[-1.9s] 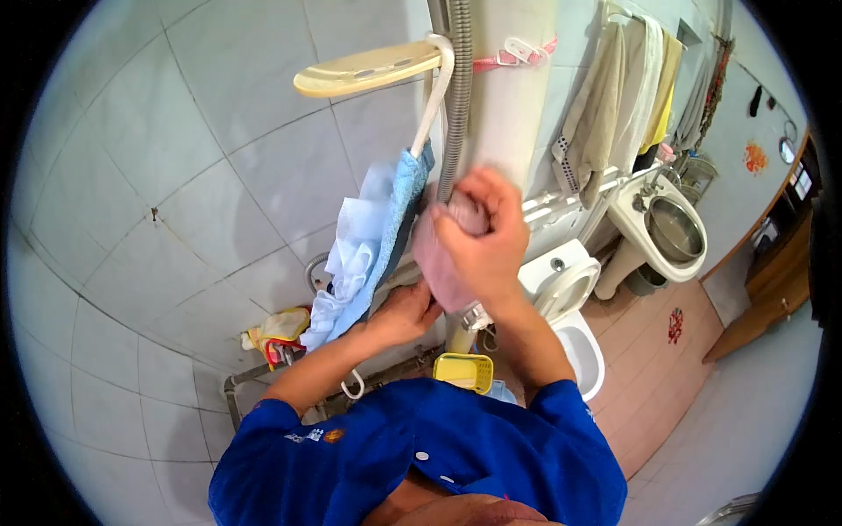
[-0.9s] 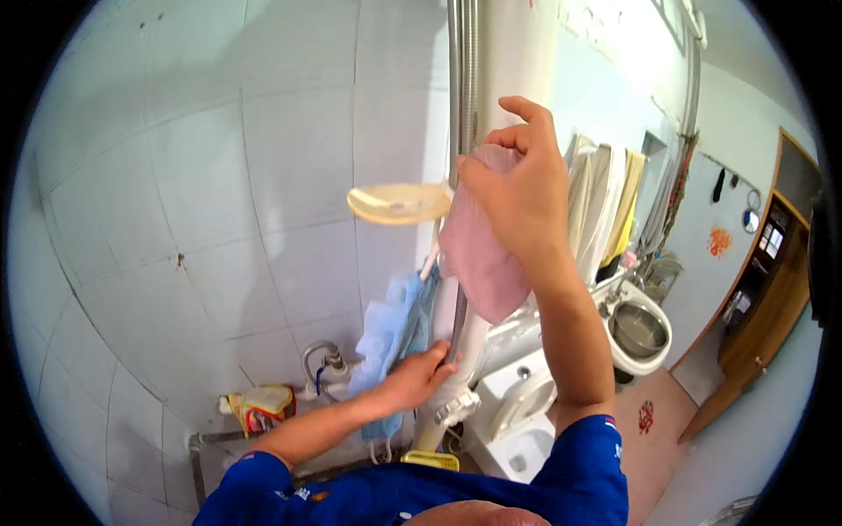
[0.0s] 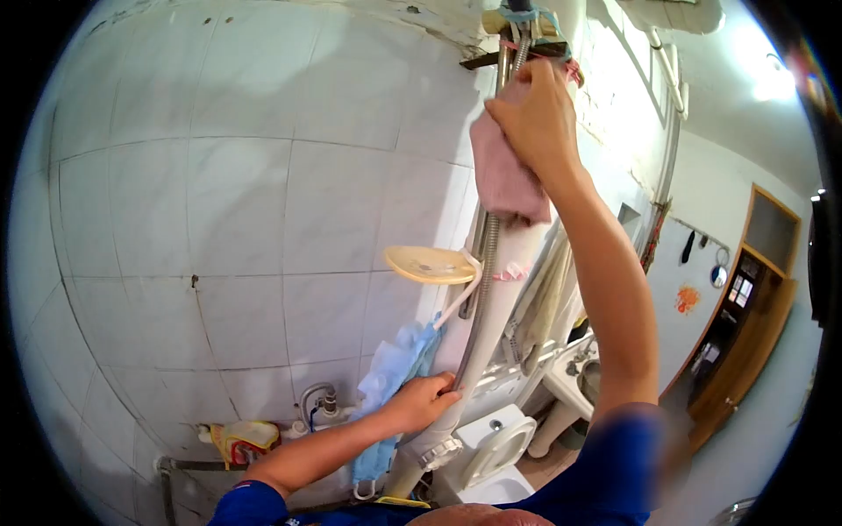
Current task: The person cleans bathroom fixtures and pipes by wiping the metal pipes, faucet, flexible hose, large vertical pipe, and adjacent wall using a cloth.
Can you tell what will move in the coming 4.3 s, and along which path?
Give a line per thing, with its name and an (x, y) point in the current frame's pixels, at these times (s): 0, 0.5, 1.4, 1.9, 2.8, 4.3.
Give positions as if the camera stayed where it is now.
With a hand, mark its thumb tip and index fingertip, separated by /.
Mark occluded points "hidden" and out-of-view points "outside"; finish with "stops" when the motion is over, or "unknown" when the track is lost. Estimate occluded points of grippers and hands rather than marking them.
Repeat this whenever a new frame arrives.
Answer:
pink cleaning cloth: (504, 160) (521, 151) (525, 96) (491, 22) (534, 28) outside
flexible metal shower hose: (489, 250) (493, 250) (502, 226) stops
left hand: (456, 397)/(457, 389) (454, 402)/(452, 374) (505, 63)/(513, 41) outside outside unknown
right hand: (504, 93)/(529, 74) (522, 76)/(537, 72) (569, 110)/(562, 97) (532, 154)/(560, 115) (532, 169)/(543, 145) unknown

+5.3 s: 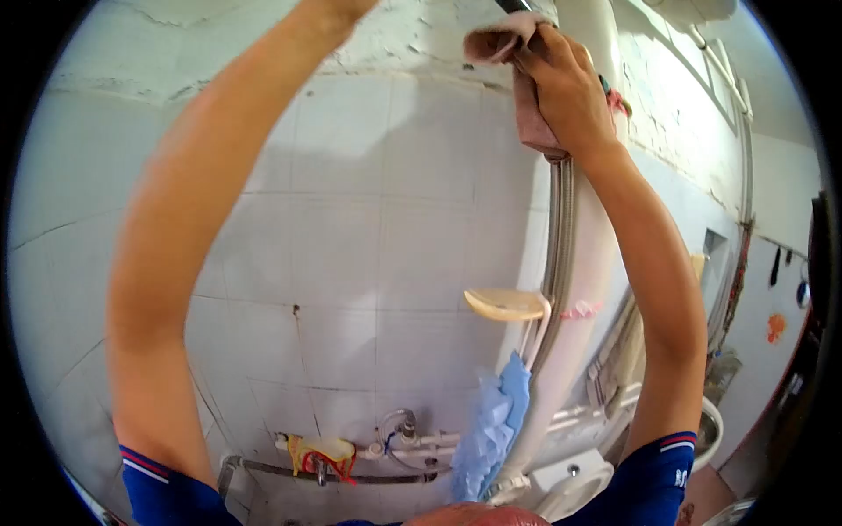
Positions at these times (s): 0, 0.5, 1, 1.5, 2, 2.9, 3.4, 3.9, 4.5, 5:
pink cleaning cloth: (524, 76) (550, 176) (563, 285) (561, 374) (578, 374) (557, 382) (568, 297) (594, 243) (578, 310) (530, 355)
flexible metal shower hose: (564, 237) (557, 253) (551, 266) (546, 277) (546, 280) (552, 279) stops

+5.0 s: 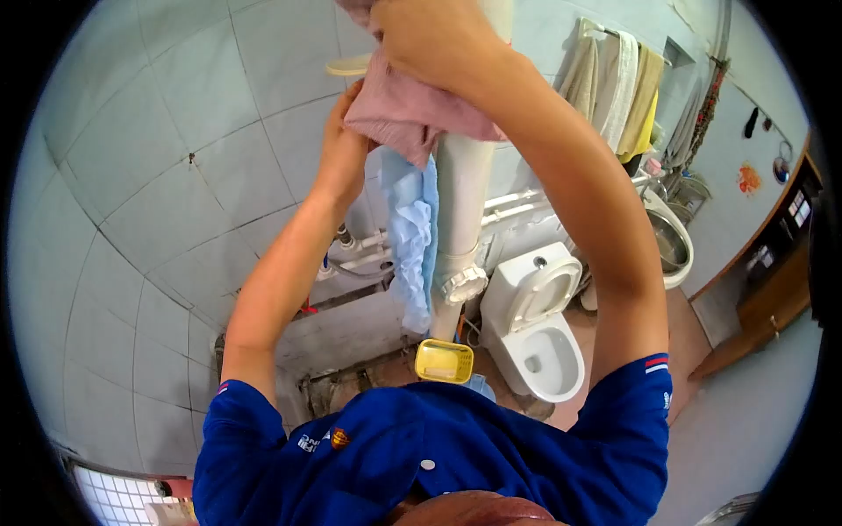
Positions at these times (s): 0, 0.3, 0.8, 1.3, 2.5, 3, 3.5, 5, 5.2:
pink cleaning cloth: (408, 108) (347, 101) hidden hidden (508, 96) outside outside (466, 3) outside
left hand: (379, 104)/(376, 84) (361, 95)/(365, 69) unknown
right hand: (395, 35)/(390, 28) (324, 34)/(326, 32) unknown

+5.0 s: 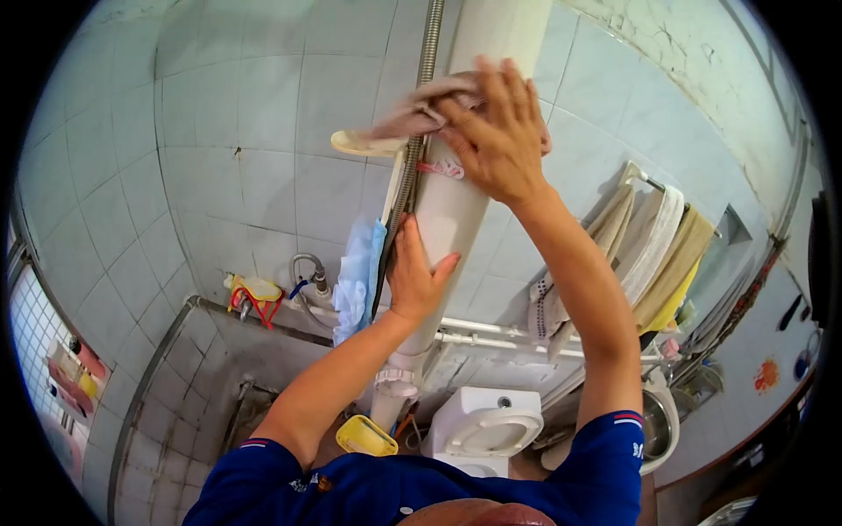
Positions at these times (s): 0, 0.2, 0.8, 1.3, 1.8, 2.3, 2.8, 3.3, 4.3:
pink cleaning cloth: (437, 108) (454, 97) (505, 183) (445, 218) (484, 260) (459, 246) (479, 213) (498, 160) (462, 216)
right hand: (454, 121)/(455, 88) (466, 121)/(473, 92) (463, 215)/(473, 185) (461, 236)/(458, 207) (490, 247)/(513, 215) (500, 250)/(511, 227) (472, 221)/(475, 206) (499, 152)/(496, 150) (467, 197)/(473, 171)

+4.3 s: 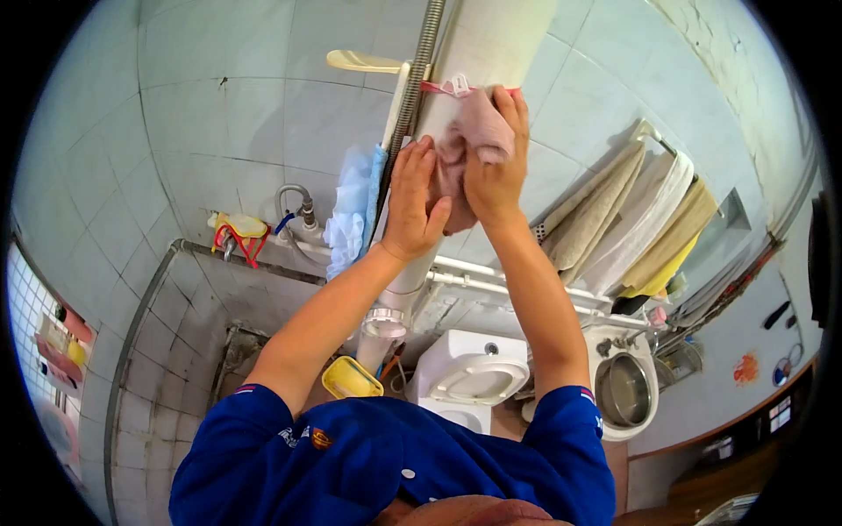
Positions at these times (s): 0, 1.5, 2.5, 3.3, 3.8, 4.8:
pink cleaning cloth: (471, 142) (505, 13) (534, 105) (453, 253) (421, 286) (424, 298)
left hand: (447, 198)/(432, 150) (447, 200)/(447, 156) (449, 197)/(453, 161) (450, 196)/(456, 163) (454, 202)/(454, 171) (411, 295)/(406, 268)
right hand: (477, 123)/(487, 95) outside (534, 35)/(502, 32) (458, 195)/(439, 197) (446, 221)/(437, 213) (434, 279)/(438, 272)

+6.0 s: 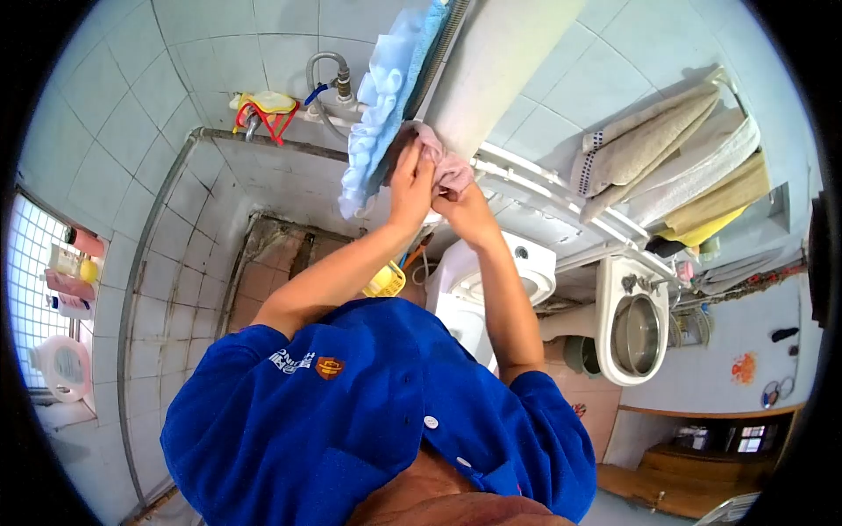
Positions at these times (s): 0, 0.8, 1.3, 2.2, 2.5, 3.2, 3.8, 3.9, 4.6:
pink cleaning cloth: (438, 160) (429, 168) (428, 185) (426, 205) (412, 215) (494, 224) (433, 233) (417, 233) (489, 191)
left hand: (426, 155)/(421, 140) (414, 116)/(419, 108) (413, 135)/(416, 124) (417, 188)/(403, 191) (398, 186)/(407, 200) (406, 219)/(407, 204) (407, 203)/(400, 191) (407, 203)/(400, 191) (416, 176)/(400, 152)
right hand: (437, 191)/(439, 168) (486, 14)/(580, 8) (486, 15)/(581, 11) (490, 79)/(558, 63) (438, 232)/(457, 222) (492, 225)/(487, 216) (449, 225)/(430, 214) (446, 225)/(422, 214) (473, 197)/(477, 186)

